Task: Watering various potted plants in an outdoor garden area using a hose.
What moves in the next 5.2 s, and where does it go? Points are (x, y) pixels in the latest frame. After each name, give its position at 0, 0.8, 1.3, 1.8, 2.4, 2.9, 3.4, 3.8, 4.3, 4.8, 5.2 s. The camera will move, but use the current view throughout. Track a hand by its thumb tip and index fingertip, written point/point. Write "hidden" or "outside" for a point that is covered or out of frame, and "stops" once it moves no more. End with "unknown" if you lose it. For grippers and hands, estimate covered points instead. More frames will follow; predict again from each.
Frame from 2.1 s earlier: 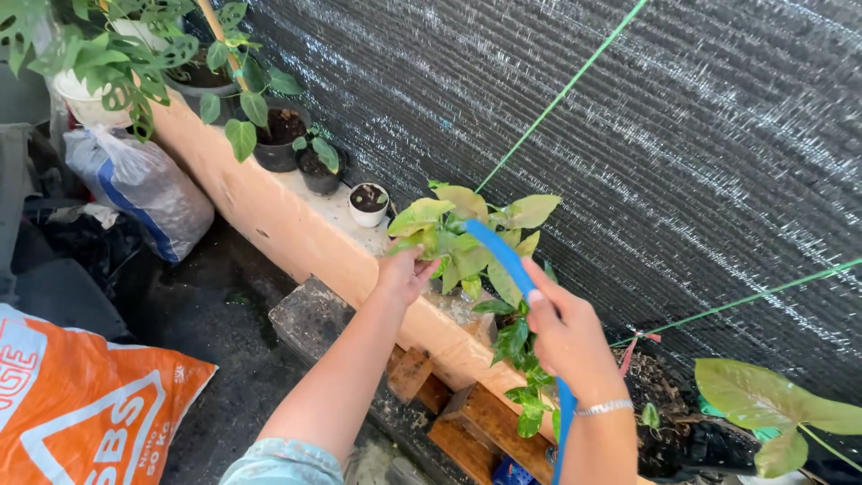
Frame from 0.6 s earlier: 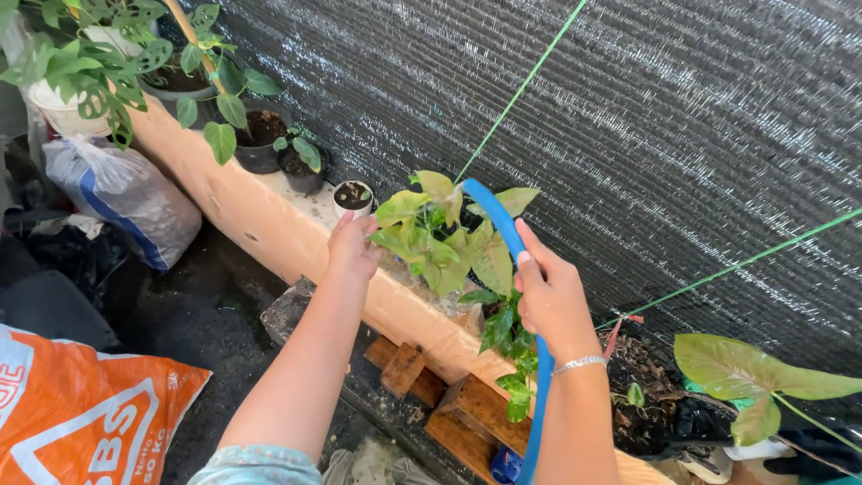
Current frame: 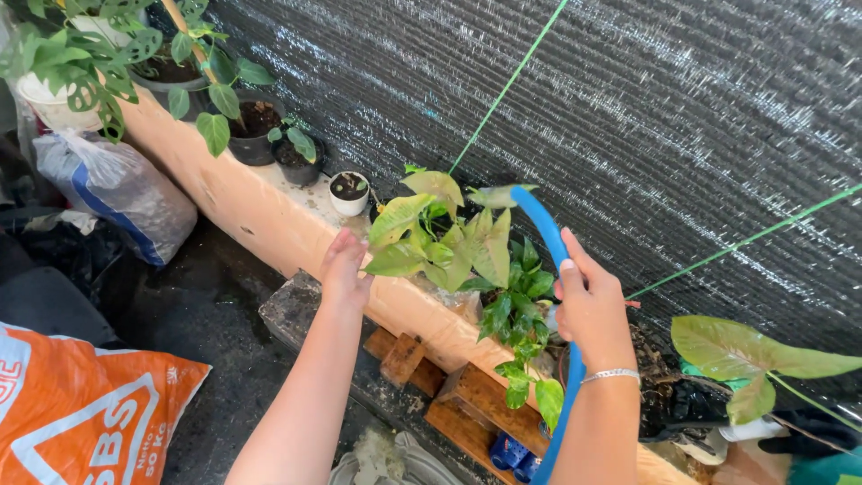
blue garden hose: (574, 344) (579, 352) (603, 347) (592, 351) (586, 356) (582, 354) (575, 351) (574, 349) (565, 345) (526, 326) (504, 313)
left hand: (365, 244)/(348, 228) (377, 252)/(363, 233) (384, 256)/(372, 237) (391, 254)/(379, 235) (396, 256)/(386, 237) (394, 257)/(385, 238) (391, 258)/(382, 239) (389, 257)/(379, 239) (386, 259)/(377, 240) (360, 264)/(354, 245) (348, 269)/(342, 250)
right hand: (567, 264)/(566, 233) (581, 273)/(584, 243) (622, 260)/(629, 234) (614, 264)/(622, 238) (608, 271)/(618, 244) (604, 271)/(615, 244) (595, 268)/(606, 240) (592, 269)/(603, 241) (568, 261)/(575, 226) (503, 239)/(502, 204) (484, 227)/(483, 194)

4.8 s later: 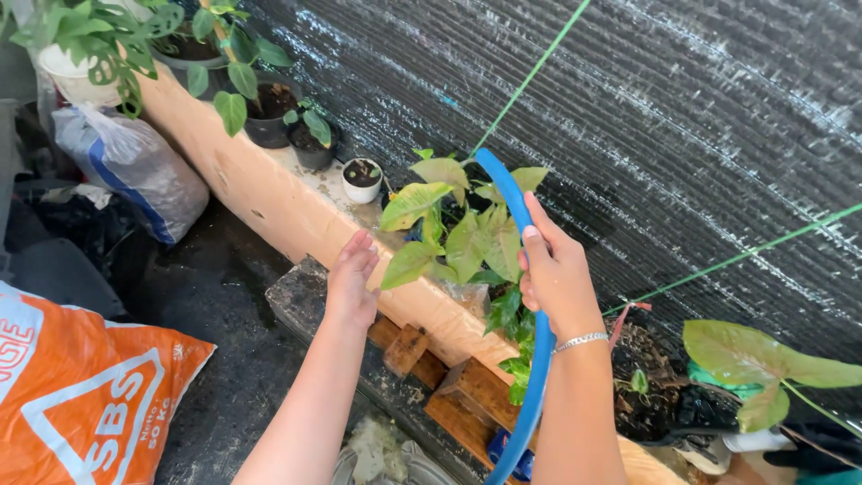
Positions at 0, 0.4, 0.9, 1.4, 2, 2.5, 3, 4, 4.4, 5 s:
blue garden hose: (543, 323) (521, 309) (558, 348) (654, 390) (625, 411) (586, 406) (534, 374) (456, 322) (444, 312) (433, 295)
left hand: (371, 249)/(364, 230) (357, 254)/(351, 234) (380, 261)/(375, 242) (453, 279)/(449, 256) (447, 287)/(445, 265) (372, 285)/(377, 264) (326, 294)/(328, 269) (235, 290)/(238, 264) (211, 278)/(215, 254) (205, 276)/(208, 252)
right hand: (527, 233)/(527, 197) (508, 219)/(508, 186) (549, 264)/(550, 233) (647, 348)/(643, 315) (612, 346)/(605, 306) (580, 312)/(583, 275) (518, 278)/(517, 236) (433, 224)/(435, 190) (424, 230)/(426, 200) (410, 207)/(413, 178)

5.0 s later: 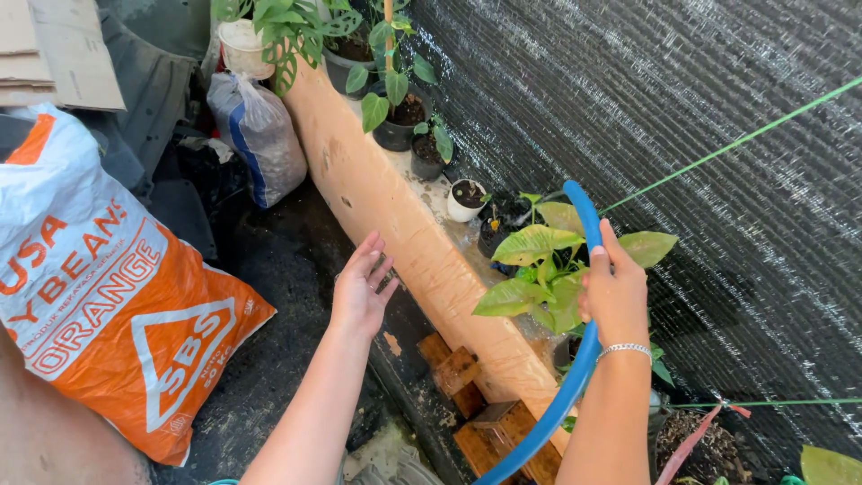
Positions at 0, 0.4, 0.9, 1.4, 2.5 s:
blue garden hose: (590, 339) (565, 329) (556, 316) (561, 315) (612, 371)
left hand: (374, 253)/(376, 232) (366, 253)/(367, 231) (362, 250)/(364, 230) (364, 249)/(366, 229) (398, 254)/(402, 235)
right hand: (596, 250)/(599, 222) (568, 240)/(571, 211) (561, 214)/(563, 189) (559, 212)/(558, 188) (612, 283)/(613, 256)

